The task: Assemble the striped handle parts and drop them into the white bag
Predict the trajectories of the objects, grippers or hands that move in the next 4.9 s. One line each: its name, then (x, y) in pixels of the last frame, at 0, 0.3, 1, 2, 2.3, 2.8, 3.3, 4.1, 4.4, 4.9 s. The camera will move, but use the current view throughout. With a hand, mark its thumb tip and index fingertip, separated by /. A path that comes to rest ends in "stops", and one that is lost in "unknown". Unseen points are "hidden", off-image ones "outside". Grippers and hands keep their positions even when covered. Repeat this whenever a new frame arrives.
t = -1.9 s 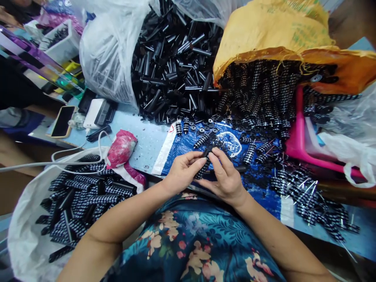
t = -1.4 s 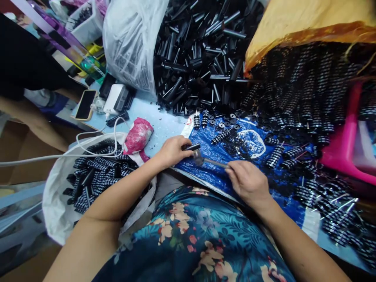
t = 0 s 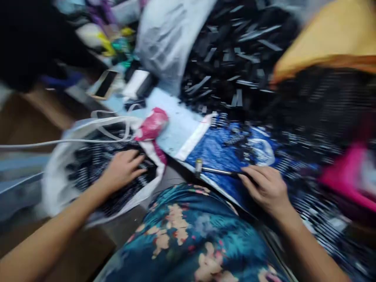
small metal hammer: (224, 172) (244, 172) stops
striped handle part: (289, 168) (289, 168) (219, 154) (230, 158) (228, 156) (229, 162) (227, 165) (232, 163) (240, 163) (235, 160)
black plastic sleeve: hidden hidden hidden hidden hidden hidden hidden hidden (205, 97) (238, 150)
short striped ring stack on pin: hidden hidden (284, 143) (261, 147) (262, 148) (256, 143) (257, 154) hidden hidden hidden
right hand: (246, 177)/(245, 172) (279, 177)/(297, 157) (269, 136)/(265, 133) (267, 147)/(258, 142) (262, 142)/(258, 136) (268, 141)/(261, 144) (262, 154)/(258, 152) (237, 170)/(255, 144) (244, 170)/(260, 146) (231, 171)/(265, 149)

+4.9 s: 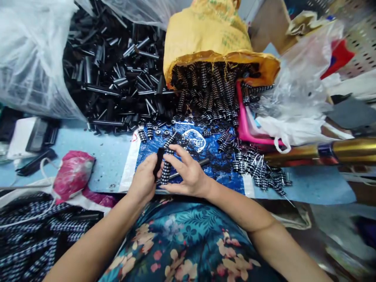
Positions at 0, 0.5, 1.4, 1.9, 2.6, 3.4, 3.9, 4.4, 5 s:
small metal hammer: (176, 175) (176, 175) (165, 160) (168, 180) (179, 177) stops
striped handle part: (166, 168) (166, 175) (138, 165) (117, 194) hidden hidden hidden hidden hidden
black plastic sleeve: (159, 161) (162, 168) (140, 163) (120, 192) hidden hidden hidden hidden hidden
striped handle part: (170, 141) (170, 141) (170, 141) (170, 141) (161, 142) (161, 170) (164, 168) (161, 165) (152, 165)
short striped ring stack on pin: hidden hidden hidden hidden (174, 126) (171, 152) (174, 153) (168, 153) (168, 152)
left hand: (160, 155)/(160, 159) (166, 165)/(166, 162) (148, 170)/(142, 167) (117, 200)/(111, 194) (162, 146)/(163, 140) (169, 159)/(170, 161) (172, 159)/(173, 161) (167, 156)/(166, 151) (153, 149)/(157, 150)
right hand: (160, 184)/(163, 156) (164, 192)/(165, 162) (169, 164)/(167, 160) (173, 181)/(169, 177) (177, 135)/(173, 134) (173, 157)/(172, 150) (176, 153)/(176, 151) (170, 154)/(170, 149) (173, 131)/(170, 129)

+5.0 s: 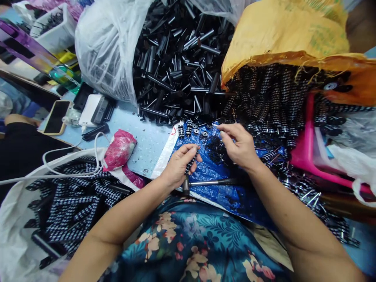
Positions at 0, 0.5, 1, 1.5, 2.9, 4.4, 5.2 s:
small metal hammer: (213, 183) (213, 183) (213, 183) (213, 183) (213, 183) (208, 185) (196, 179)
striped handle part: (190, 163) (199, 170) (194, 162) (198, 168) (205, 177) (177, 154) (176, 158)
short striped ring stack on pin: (213, 156) (214, 155) (222, 150) (219, 148) hidden hidden hidden
left hand: (199, 149)/(199, 149) (212, 161)/(209, 165) (202, 152)/(199, 147) (206, 154)/(203, 159) (154, 113)/(156, 117) (185, 158)/(183, 154) (172, 168)/(167, 163)
right hand: (220, 134)/(216, 131) (219, 155)/(213, 152) (207, 146)/(205, 141) (225, 144)/(221, 147) (203, 189)/(209, 158) (212, 184)/(208, 178) (199, 183)/(194, 176)

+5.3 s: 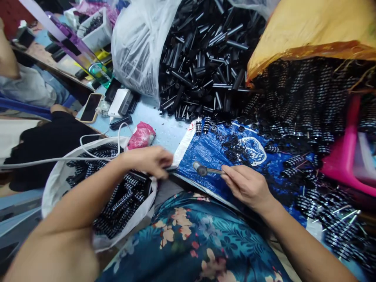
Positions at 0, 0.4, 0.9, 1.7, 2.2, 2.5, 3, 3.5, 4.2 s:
small metal hammer: (219, 172) (218, 174) (198, 170) (198, 170) (198, 170) (198, 170) (198, 170) (198, 170) (225, 167)
striped handle part: hidden hidden (268, 103) (249, 159) (247, 168) (235, 173) (228, 184) (238, 154) (191, 158)
black plastic sleeve: hidden hidden (174, 101) (167, 101) (230, 156) (228, 170) (229, 165) (228, 156) (196, 151)
left hand: (168, 173)/(165, 167) (171, 114)/(171, 108) (175, 107)/(173, 104) (172, 107)/(170, 102) (246, 170)/(237, 166) (247, 187)/(237, 178) (231, 171)/(229, 178) (226, 167)/(220, 159) (198, 161)/(192, 154)
right hand: (224, 176)/(220, 170) (218, 172)/(217, 168) (259, 106)/(264, 103) (263, 140)/(241, 145) (259, 155)/(242, 155) unknown

